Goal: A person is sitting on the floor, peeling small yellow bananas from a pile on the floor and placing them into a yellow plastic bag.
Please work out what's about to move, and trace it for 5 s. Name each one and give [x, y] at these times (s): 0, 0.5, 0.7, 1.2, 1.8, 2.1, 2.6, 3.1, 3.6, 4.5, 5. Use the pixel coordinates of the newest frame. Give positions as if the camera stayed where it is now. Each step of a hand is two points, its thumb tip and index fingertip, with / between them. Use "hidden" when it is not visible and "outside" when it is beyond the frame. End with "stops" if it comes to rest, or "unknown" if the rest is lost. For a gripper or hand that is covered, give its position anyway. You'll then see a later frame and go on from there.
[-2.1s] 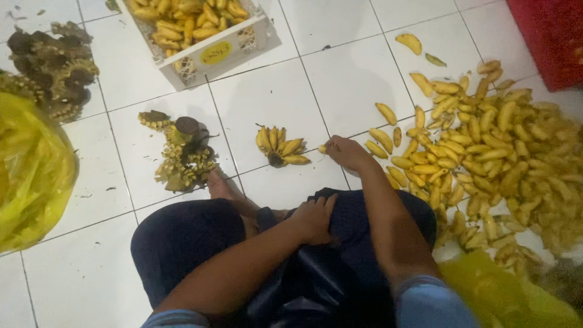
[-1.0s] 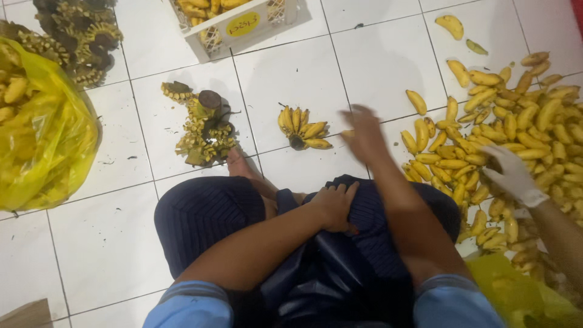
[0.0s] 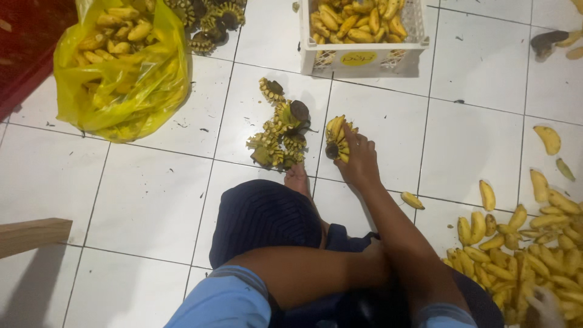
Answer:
small banana bunch on stem: [338, 138] [342, 145] [342, 145] [350, 151] [365, 112] [265, 106] [186, 117] [71, 28] [84, 49] stops
yellow plastic bag: [123, 71] [123, 71] [123, 71] [123, 71] [123, 71] [123, 71] [123, 71] [123, 71] [123, 71] [103, 76] [117, 75]
small yellow banana: hidden hidden hidden hidden [348, 157] [348, 157] [347, 164] [348, 183] [349, 185] hidden hidden
small yellow banana: hidden hidden hidden hidden [345, 131] [345, 131] [345, 131] [345, 131] [345, 131] [345, 131] [363, 123]
left hand: [375, 266]/[383, 245] [389, 260]/[388, 248] [371, 194]/[372, 173] [352, 166]/[355, 139] [352, 134]/[366, 111] [264, 129]/[274, 106] [185, 131]/[185, 119] [62, 34]/[29, 12] [100, 65]/[57, 48] [106, 115]/[115, 107] [259, 201]/[261, 180]
right hand: [338, 166]/[346, 132] [354, 183]/[371, 148] [383, 212]/[393, 195] [374, 227]/[377, 215] [366, 208]/[369, 196] [343, 177]/[350, 148] [341, 169]/[343, 162] [341, 181]/[345, 176] [342, 183]/[345, 177] [193, 130]/[188, 117] [350, 130]/[375, 118]

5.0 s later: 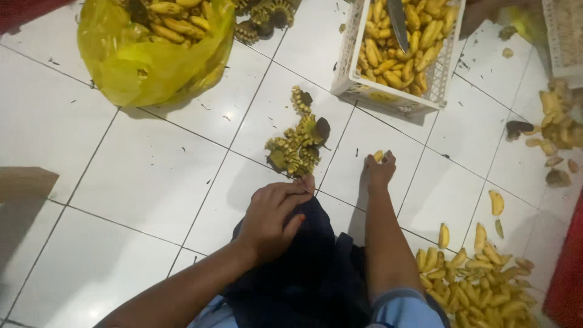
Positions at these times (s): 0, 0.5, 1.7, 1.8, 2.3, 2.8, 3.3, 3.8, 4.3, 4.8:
small yellow banana: [379, 157] [349, 141] hidden hidden hidden hidden hidden hidden hidden hidden
small yellow banana: hidden hidden hidden hidden hidden [403, 253] [403, 253] [403, 253] [403, 253] [361, 212]
left hand: [305, 220]/[308, 200] [304, 213]/[310, 198] [294, 220]/[292, 208] [296, 216]/[293, 206] [311, 214]/[303, 206] [330, 244]/[326, 232] [339, 248]/[337, 243] [340, 238]/[338, 234] [338, 253]/[325, 245] [344, 242]/[339, 232]
right hand: [367, 160]/[388, 155] [353, 152]/[352, 139] [323, 243]/[318, 212] [320, 243]/[320, 215] [320, 236]/[323, 223] [357, 255]/[351, 246] [317, 273]/[316, 259] [315, 277]/[315, 271] [336, 256]/[328, 254] [346, 212]/[358, 200]

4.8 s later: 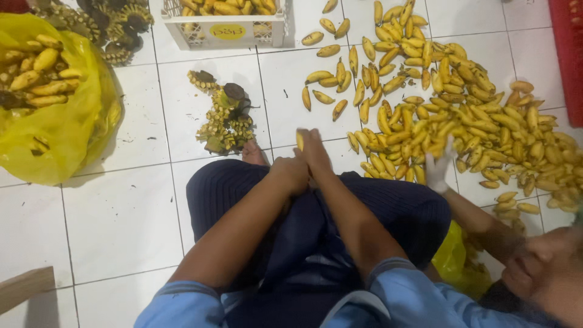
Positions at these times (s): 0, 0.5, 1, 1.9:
small yellow banana: [300, 141] [327, 123] [313, 94] [315, 110]
left hand: [306, 177]/[301, 171] [329, 136]/[327, 123] [315, 100]/[323, 101] [329, 122]/[324, 121]
right hand: [294, 150]/[303, 133] [334, 137]/[331, 124] [352, 134]/[347, 132] [349, 148]/[354, 140]

